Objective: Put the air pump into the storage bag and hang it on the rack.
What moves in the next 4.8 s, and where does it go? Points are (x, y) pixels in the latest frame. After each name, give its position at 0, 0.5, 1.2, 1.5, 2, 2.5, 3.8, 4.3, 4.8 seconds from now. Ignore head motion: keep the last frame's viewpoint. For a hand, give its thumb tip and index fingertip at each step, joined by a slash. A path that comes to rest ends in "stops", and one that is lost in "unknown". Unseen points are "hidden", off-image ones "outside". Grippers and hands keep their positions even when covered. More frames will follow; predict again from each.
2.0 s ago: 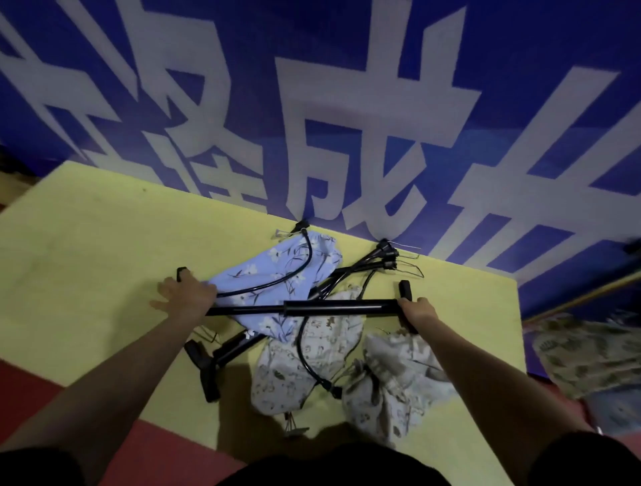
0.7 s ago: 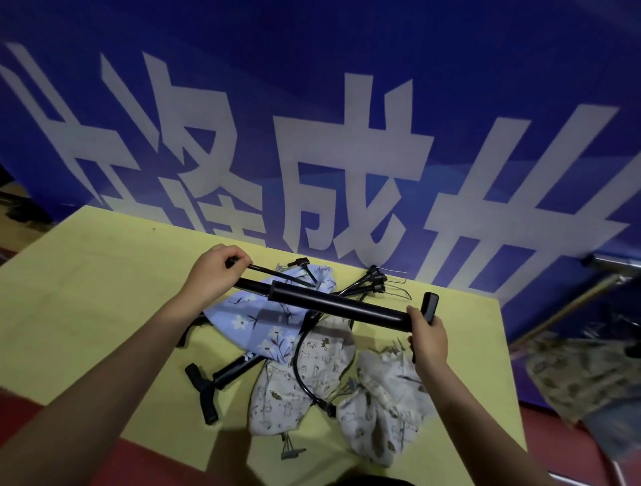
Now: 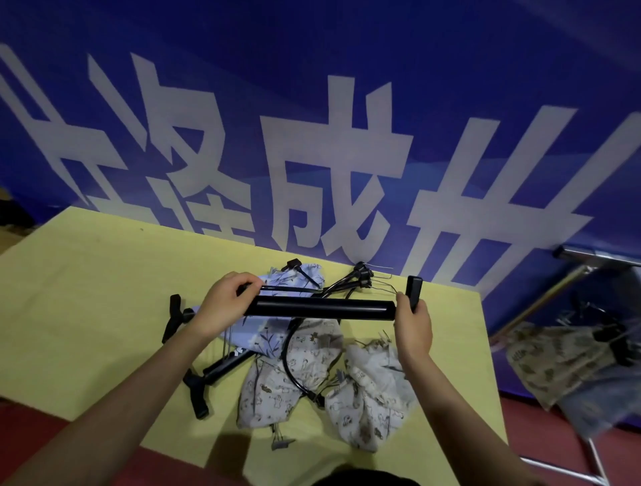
black air pump: (320, 307) (309, 330) (309, 347) (315, 347) (311, 342) (305, 334) (307, 355) (322, 325) (339, 304)
left hand: (258, 281)/(266, 285) (282, 316)/(267, 353) (328, 312)/(332, 303) (315, 287)/(324, 302) (324, 263)/(331, 281) (337, 253)/(338, 266) (320, 307)/(338, 333) (322, 306)/(327, 341) (282, 290)/(282, 307)
right hand: (402, 294)/(398, 309) (387, 276)/(381, 290) (382, 275)/(376, 277) (372, 277)/(367, 273) (365, 284)/(360, 279) (347, 278)/(341, 272) (332, 294)/(345, 290) (381, 268)/(387, 274) (417, 286)/(416, 293)

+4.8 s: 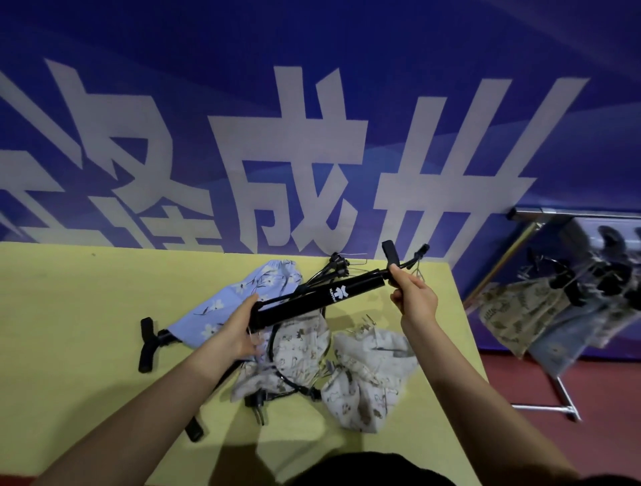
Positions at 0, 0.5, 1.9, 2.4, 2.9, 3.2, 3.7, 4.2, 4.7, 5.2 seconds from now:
black air pump: (320, 299) (343, 285) (456, 284) (449, 305) (470, 312) (452, 312) (439, 322) (434, 344) (429, 352) (413, 349)
white patterned drawstring bag: (368, 378) (368, 378) (383, 368) (383, 370) (426, 360) (446, 380) (497, 411) (490, 413) (473, 396) (470, 386)
left hand: (260, 294)/(263, 312) (280, 250)/(305, 266) (351, 314)/(343, 332) (375, 340)/(371, 349) (414, 307)/(422, 316) (421, 310)/(422, 309) (437, 289)/(442, 286) (439, 291)/(414, 302) (423, 311)/(421, 310) (425, 308)/(391, 318)
right hand: (392, 268)/(392, 274) (418, 289)/(418, 297) (428, 296)/(430, 293) (416, 323)/(413, 318) (424, 345)/(421, 337) (431, 348)/(433, 352) (450, 341)/(420, 326) (453, 335)/(440, 335) (457, 336)/(441, 336) (477, 324)/(490, 335)

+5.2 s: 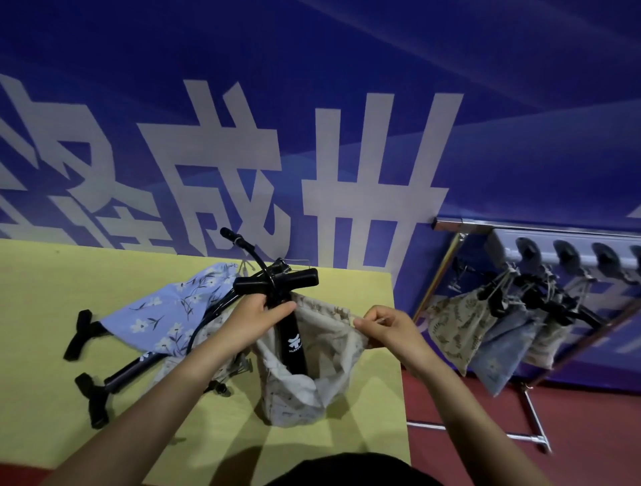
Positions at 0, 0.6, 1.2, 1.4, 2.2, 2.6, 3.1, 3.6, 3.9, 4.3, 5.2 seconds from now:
black air pump: (290, 341) (310, 334) (313, 318) (310, 317) (315, 317) (298, 323) (258, 320) (243, 328) (248, 334) (284, 322) (322, 312)
white patterned drawstring bag: (309, 371) (316, 375) (315, 374) (314, 376) (297, 360) (292, 361) (235, 361) (236, 376) (237, 380) (268, 365) (314, 372)
left hand: (297, 300)/(282, 312) (329, 308)/(323, 300) (295, 337)/(301, 340) (297, 341)/(301, 349) (249, 272)/(253, 279) (246, 276)/(266, 268) (222, 276)/(236, 263) (217, 295)/(237, 288) (246, 307)/(252, 293) (287, 297)/(287, 295) (318, 289)/(315, 293)
right hand: (353, 319)/(362, 330) (326, 275)/(325, 277) (326, 272)/(323, 278) (321, 274)/(319, 280) (333, 300)/(326, 293) (317, 294)/(307, 289) (280, 298)/(272, 298) (267, 297)/(260, 300) (272, 300)/(262, 304) (339, 280)/(335, 296) (322, 305)/(318, 280)

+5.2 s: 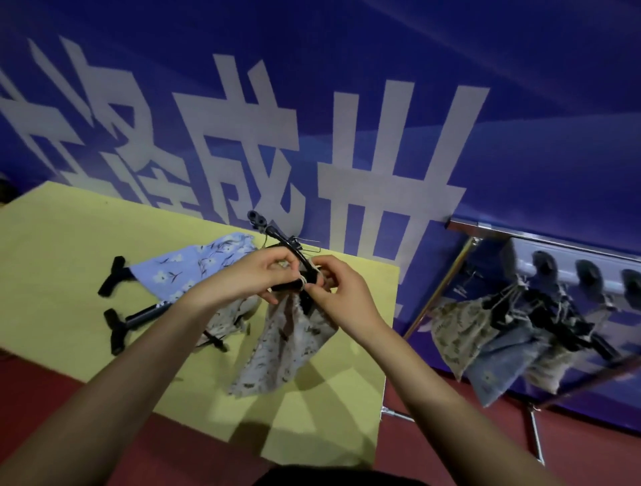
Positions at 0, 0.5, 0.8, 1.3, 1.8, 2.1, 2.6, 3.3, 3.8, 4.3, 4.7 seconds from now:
black air pump: (303, 291) (274, 272) (270, 265) (264, 260) (266, 263) (292, 260) (371, 278) (606, 365) outside (640, 335) (624, 334)
white patterned drawstring bag: (285, 343) (279, 345) (279, 349) (282, 353) (305, 321) (333, 308) (385, 344) (549, 409) (606, 402) (555, 367) (545, 371)
left hand: (302, 269)/(299, 272) (266, 267)/(269, 260) (258, 256)/(257, 262) (255, 249)/(255, 262) (249, 241)/(248, 259) (271, 186)/(291, 192) (397, 254)/(404, 253) (616, 329)/(595, 328) outside outside outside/(637, 316)
right hand: (306, 285)/(306, 260) (274, 280)/(283, 274) (266, 278)/(274, 272) (261, 272)/(265, 271) (281, 247)/(282, 244) (313, 224)/(309, 225) (396, 232)/(391, 242) (636, 335)/outside outside outside outside

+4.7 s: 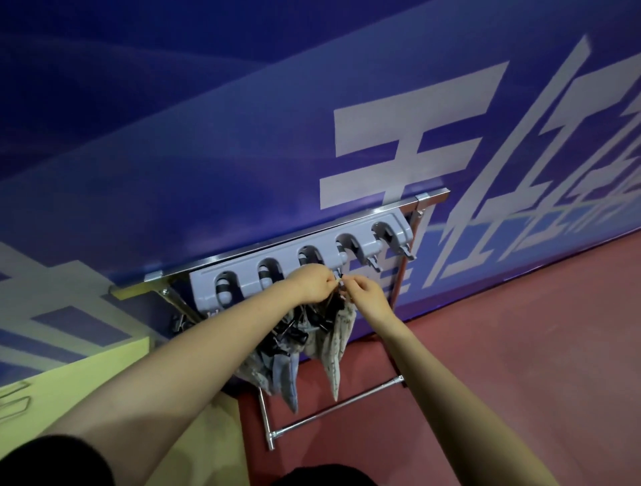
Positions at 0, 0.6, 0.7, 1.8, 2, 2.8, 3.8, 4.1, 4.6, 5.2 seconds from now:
black air pump: (329, 311) (302, 314) (302, 314) hidden hidden hidden hidden hidden hidden hidden
white patterned drawstring bag: (335, 344) (344, 356) stops
blue floral drawstring bag: outside outside outside outside outside (10, 430) (16, 464) outside outside outside
left hand: (333, 279)/(322, 294) (159, 351)/(176, 347) (86, 395)/(106, 387) outside outside outside outside outside outside outside
right hand: (345, 279)/(340, 290) (183, 369)/(162, 382) (128, 415)/(101, 432) outside outside outside outside outside outside outside

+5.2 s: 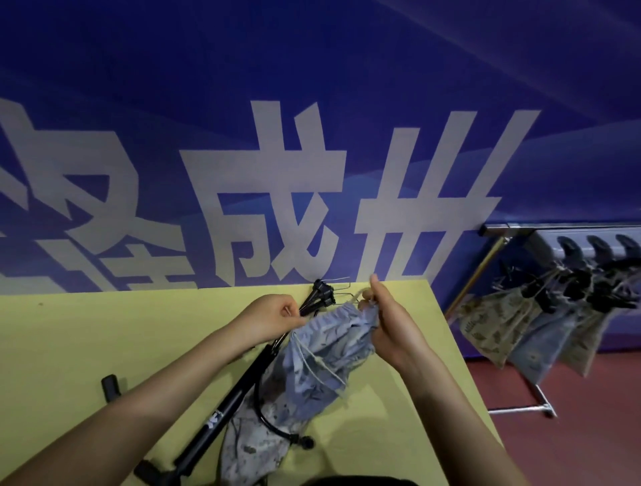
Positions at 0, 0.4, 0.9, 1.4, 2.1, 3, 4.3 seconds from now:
blue floral drawstring bag: (325, 356) (333, 364) (313, 343) (281, 380) (285, 385) (242, 415) (307, 443)
left hand: (305, 321)/(297, 323) (320, 333)/(306, 344) (284, 292)/(302, 297) (281, 316)/(289, 328) (287, 326)/(298, 338) (211, 376)/(239, 368) (274, 384)/(292, 380)
right hand: (362, 279)/(356, 295) (358, 309)/(353, 299) (353, 316)/(377, 341) (375, 355)/(374, 360) (365, 353)/(364, 354) (262, 428)/(267, 429) (344, 427)/(343, 415)

